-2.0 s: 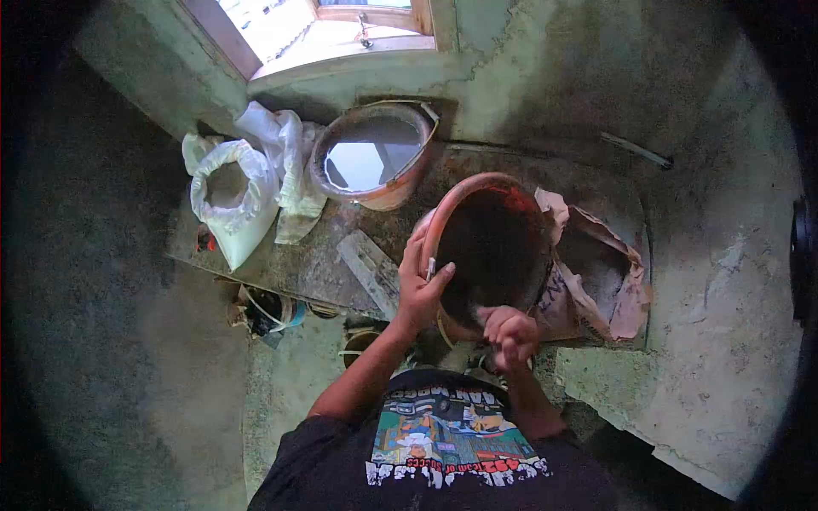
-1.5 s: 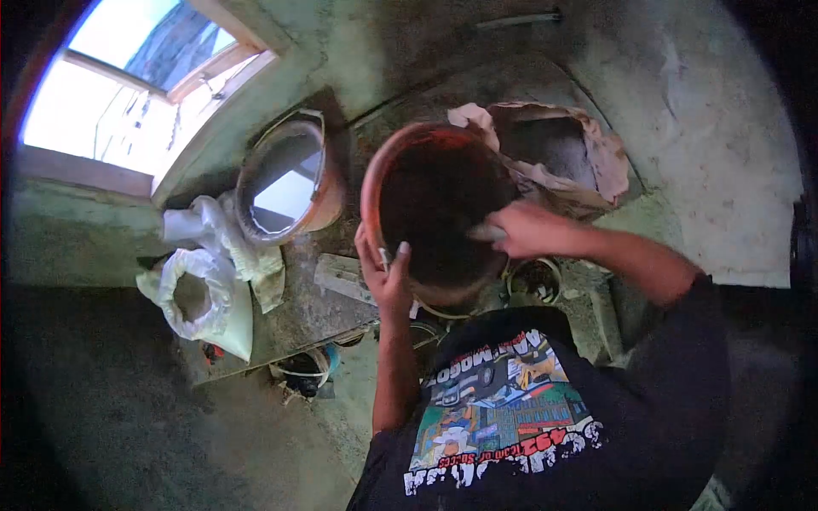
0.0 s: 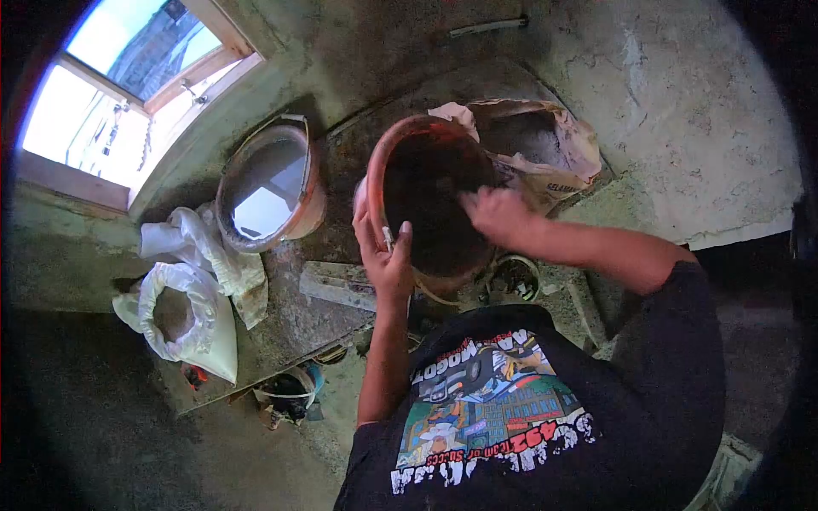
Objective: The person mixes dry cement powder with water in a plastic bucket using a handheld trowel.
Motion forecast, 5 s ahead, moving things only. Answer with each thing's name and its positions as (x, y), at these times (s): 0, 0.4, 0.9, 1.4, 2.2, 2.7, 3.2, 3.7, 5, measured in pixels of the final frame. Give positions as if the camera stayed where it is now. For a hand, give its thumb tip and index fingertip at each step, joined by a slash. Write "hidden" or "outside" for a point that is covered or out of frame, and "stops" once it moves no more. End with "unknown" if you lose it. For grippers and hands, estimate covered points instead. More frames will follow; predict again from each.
pointed trowel with wooden handle: (458, 194) (453, 255) (458, 185) (463, 249) (459, 195) (469, 234) (447, 178) (461, 236) (466, 197)
right hand: (483, 215)/(470, 195) (489, 279)/(475, 253) (491, 205)/(473, 187) (495, 269)/(480, 247) (485, 219)/(470, 200) (497, 246)/(483, 233) (481, 201)/(460, 183) (494, 253)/(472, 230) (487, 211)/(470, 199)

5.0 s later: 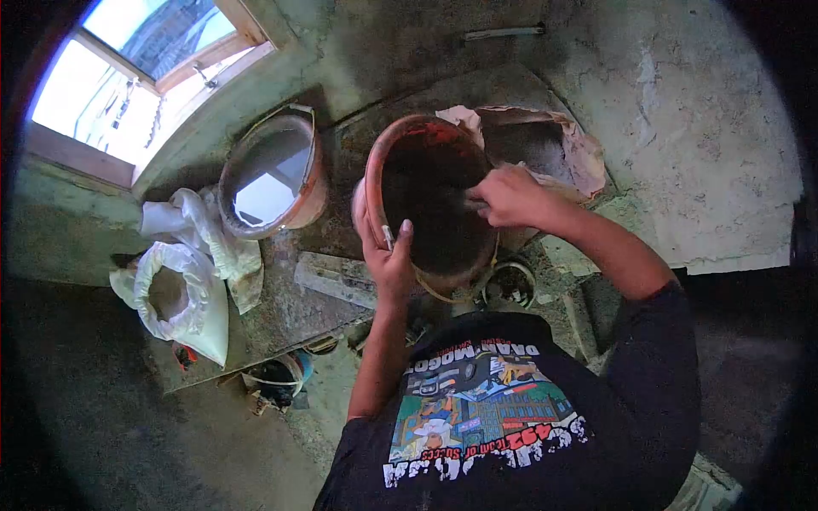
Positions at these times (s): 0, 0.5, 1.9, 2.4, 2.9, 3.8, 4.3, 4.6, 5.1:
orange plastic mixing bucket with dark cement: (431, 202) (429, 197) (442, 200) (435, 199) (430, 200) (388, 204) (405, 194) (415, 197) (416, 190)
pointed trowel with wooden handle: (465, 202) (459, 225) (466, 231) (456, 190) (455, 238) (457, 224) (475, 223) (460, 260) (495, 251)
left hand: (405, 223)/(373, 194) (403, 214)/(365, 187) (412, 222)/(381, 196) (414, 226)/(375, 196) (406, 229)/(369, 200) (340, 211)/(323, 196) (358, 174)/(346, 159) (375, 148)/(366, 143) (371, 144)/(366, 131)
right hand: (485, 218)/(470, 204) (484, 244)/(477, 228) (490, 244)/(471, 223) (480, 215)/(457, 192) (498, 258)/(477, 233) (505, 252)/(484, 229) (499, 259)/(505, 242) (470, 289)/(481, 276) (512, 290)/(505, 257)

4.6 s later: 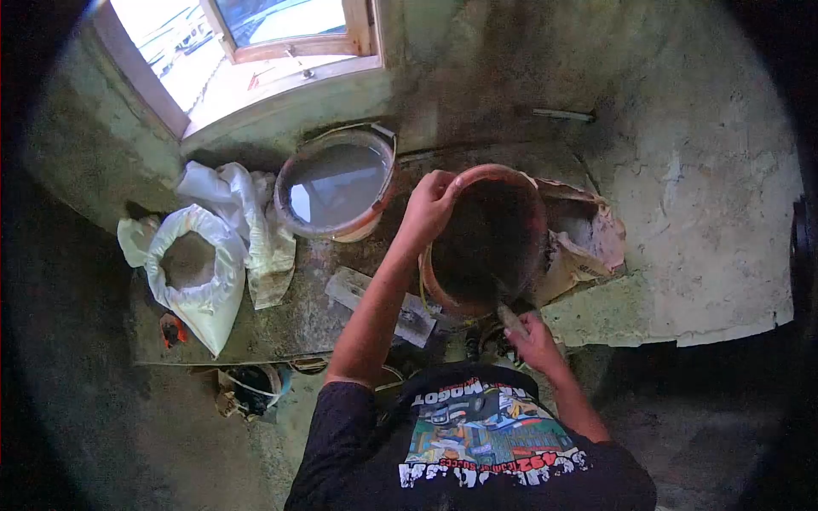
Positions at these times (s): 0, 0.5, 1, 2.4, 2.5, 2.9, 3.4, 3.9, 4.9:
orange plastic mixing bucket with dark cement: (483, 240) (488, 235) (488, 236) (484, 246) (487, 247) (497, 251) (484, 257) (480, 255) (487, 248)
pointed trowel with wooden handle: (500, 304) (530, 302) (541, 333) (588, 323) (590, 311) (551, 290) (522, 282) (524, 282) (509, 278)
left hand: (462, 189)/(450, 183) (461, 185)/(457, 172) (468, 184)/(462, 173) (472, 196)/(469, 180) (477, 200)/(474, 183) (488, 202)/(484, 188) (479, 213)/(472, 200) (475, 214)/(470, 199) (471, 207)/(464, 193)
right hand: (505, 331)/(514, 321) (538, 338)/(539, 308) (552, 370)/(552, 338) (607, 342)/(602, 352) (605, 341)/(599, 343) (569, 330)/(562, 300) (542, 305)/(542, 285) (540, 300)/(544, 290) (526, 274)/(530, 280)

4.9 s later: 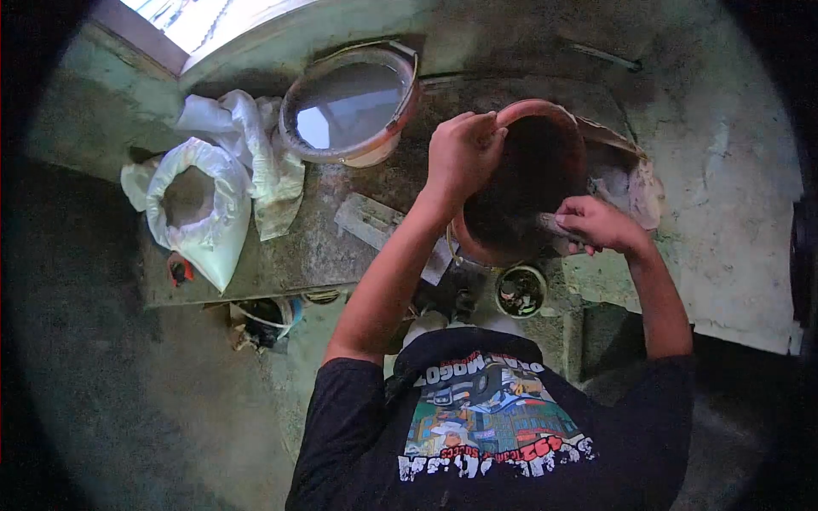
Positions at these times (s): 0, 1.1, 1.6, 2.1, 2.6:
orange plastic mixing bucket with dark cement: (518, 183) (526, 174) (511, 185) (489, 165) (467, 162)
pointed trowel with wooden handle: (538, 221) (541, 216) (525, 223) (512, 215) (537, 189)
left hand: (502, 134)/(494, 117) (496, 132)/(485, 115) (485, 137)/(476, 121) (439, 127)/(423, 125) (415, 160)/(397, 154)
right hand: (558, 219)/(561, 227) (565, 229)/(564, 221) (548, 237)/(547, 239) (548, 239)/(533, 239) (569, 234)/(541, 231)

